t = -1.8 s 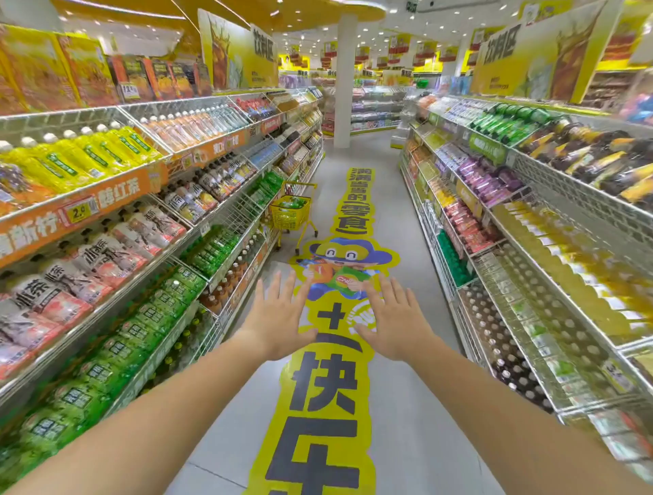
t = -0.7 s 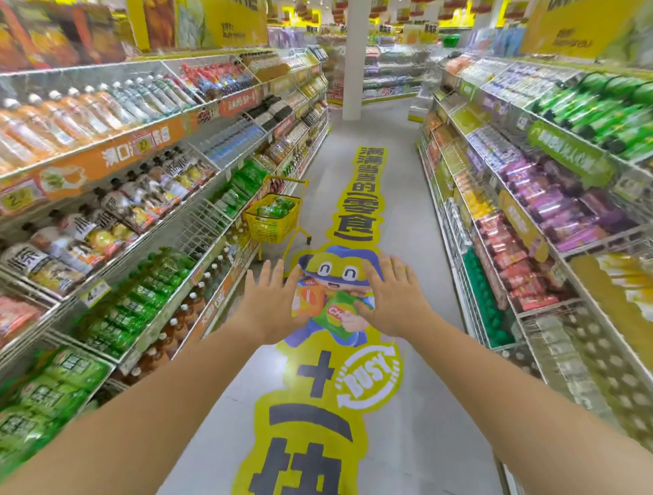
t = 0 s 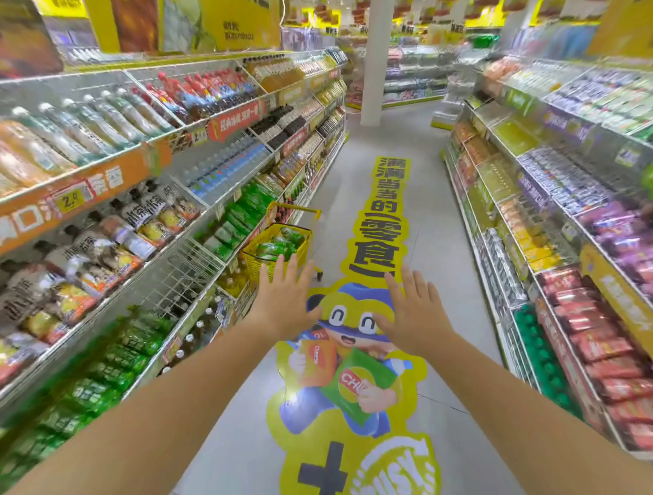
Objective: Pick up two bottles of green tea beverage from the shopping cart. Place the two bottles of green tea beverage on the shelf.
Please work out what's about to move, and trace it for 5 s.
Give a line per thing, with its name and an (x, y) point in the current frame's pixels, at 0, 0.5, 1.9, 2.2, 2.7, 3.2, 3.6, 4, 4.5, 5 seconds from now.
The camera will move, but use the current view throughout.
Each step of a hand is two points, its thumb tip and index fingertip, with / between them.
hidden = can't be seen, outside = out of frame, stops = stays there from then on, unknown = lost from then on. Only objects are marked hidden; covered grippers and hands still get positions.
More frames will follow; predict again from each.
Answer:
green tea bottle: hidden hidden hidden hidden (271, 233) (274, 249) (271, 242) (264, 199) (251, 130) (233, 107)
green tea bottle: hidden hidden hidden hidden (287, 218) (289, 233) (285, 227) (275, 186) (265, 121) (243, 96)
left hand: (324, 304)/(309, 258) (326, 229)/(312, 204) (285, 176)/(268, 170) (279, 189)/(262, 188) (281, 234)/(266, 233) (276, 245)/(261, 252) (276, 238)/(266, 247) (274, 197)/(259, 203) (260, 129)/(239, 124) (242, 102)/(219, 98)
right hand: (374, 312)/(391, 279) (363, 229)/(369, 213) (296, 172)/(289, 164) (290, 182)/(282, 180) (293, 222)/(284, 217) (289, 235)/(292, 231) (285, 229)/(285, 226) (276, 189)/(275, 185) (266, 125)/(264, 118) (247, 100)/(240, 90)

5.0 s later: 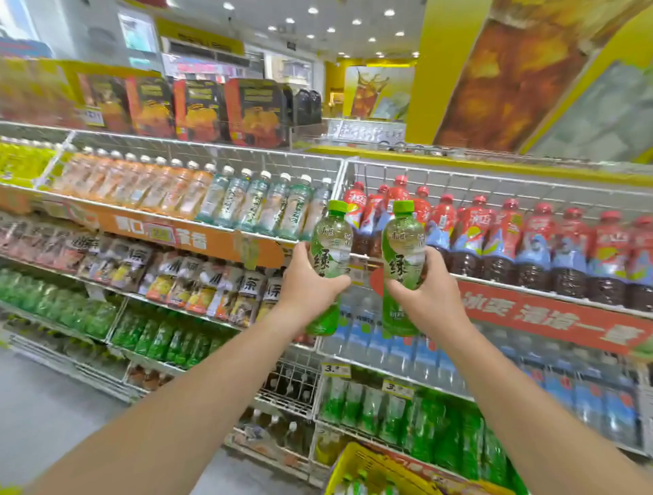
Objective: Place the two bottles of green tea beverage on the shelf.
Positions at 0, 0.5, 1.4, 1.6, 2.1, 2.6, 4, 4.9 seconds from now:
green tea bottle: (329, 267) (114, 282) (52, 314) (75, 328) (142, 373) (227, 365) (266, 363) (266, 363)
green tea bottle: (402, 267) (205, 256) (117, 294) (130, 311) (181, 375) (249, 376) (278, 368) (280, 368)
left hand: (350, 273)/(307, 239) (136, 274)/(84, 253) (72, 311)/(43, 308) (93, 325)/(67, 320) (151, 376)/(139, 365) (232, 368)/(227, 362) (264, 370)/(260, 357) (252, 383)/(254, 362)
right hand: (387, 281)/(406, 255) (183, 265)/(214, 228) (98, 300)/(125, 281) (113, 316)/(136, 300) (167, 380)/(181, 366) (239, 374)/(250, 369) (269, 370)/(279, 363) (258, 379)/(275, 368)

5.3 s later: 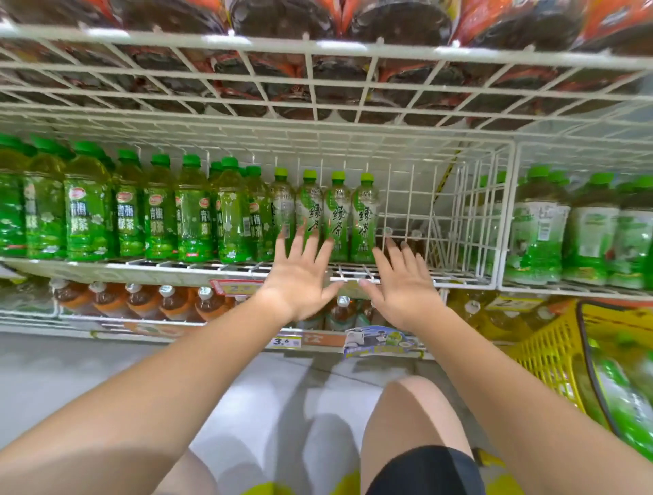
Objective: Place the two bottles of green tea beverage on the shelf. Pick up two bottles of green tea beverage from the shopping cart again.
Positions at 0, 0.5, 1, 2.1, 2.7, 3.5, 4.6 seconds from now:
left hand: (343, 276)/(328, 235) (351, 371)/(326, 264) unknown
right hand: (364, 276)/(376, 246) (437, 360)/(448, 300) unknown

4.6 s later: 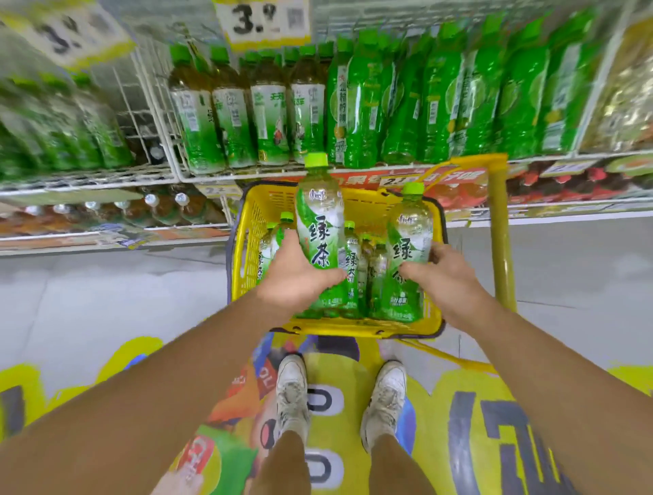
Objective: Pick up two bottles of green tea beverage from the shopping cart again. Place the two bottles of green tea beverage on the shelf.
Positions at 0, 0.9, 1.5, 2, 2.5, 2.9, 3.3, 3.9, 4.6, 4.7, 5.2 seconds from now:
green tea bottle: (320, 235) hidden hidden hidden hidden hidden hidden outside outside (9, 146) (129, 116)
green tea bottle: (406, 253) hidden hidden hidden hidden hidden hidden outside outside (25, 140) (131, 115)

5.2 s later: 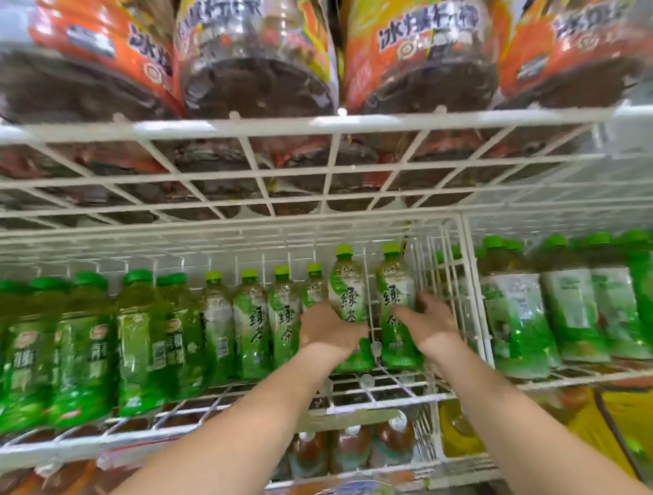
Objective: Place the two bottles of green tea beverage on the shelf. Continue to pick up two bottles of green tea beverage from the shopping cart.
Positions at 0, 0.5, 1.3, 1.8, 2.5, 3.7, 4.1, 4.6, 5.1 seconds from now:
green tea bottle: (350, 308) (363, 310) (357, 315) (379, 317) stops
left hand: (367, 325)/(335, 304) (377, 330)/(345, 303) (364, 359)/(348, 344) (355, 392)/(336, 344) outside/(343, 400) unknown
right hand: (389, 303)/(413, 285) (388, 317)/(387, 311) (386, 328)/(405, 311) (402, 387)/(408, 350) outside/(506, 441) unknown

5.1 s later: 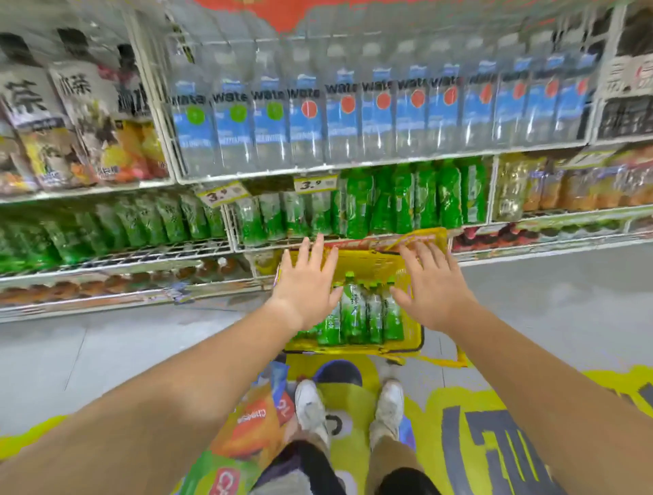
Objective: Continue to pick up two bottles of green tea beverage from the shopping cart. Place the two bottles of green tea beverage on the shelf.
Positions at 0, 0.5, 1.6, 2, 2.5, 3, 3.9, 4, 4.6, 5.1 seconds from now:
green tea bottle: (308, 307) (308, 307) (309, 301) (323, 280) (336, 214) (260, 2) outside outside hidden outside
green tea bottle: (353, 307) (353, 307) (355, 304) (371, 281) (400, 222) (400, 23) outside outside hidden outside
left hand: (343, 283)/(334, 242) (319, 313)/(311, 287) (321, 310)/(306, 307) (339, 298)/(317, 284) (355, 255)/(325, 222) (279, 34)/outside unknown
right hand: (390, 283)/(404, 244) (358, 305)/(361, 278) (346, 313)/(359, 309) (362, 296)/(380, 287) (384, 251)/(412, 229) (361, 41)/outside outside outside unknown

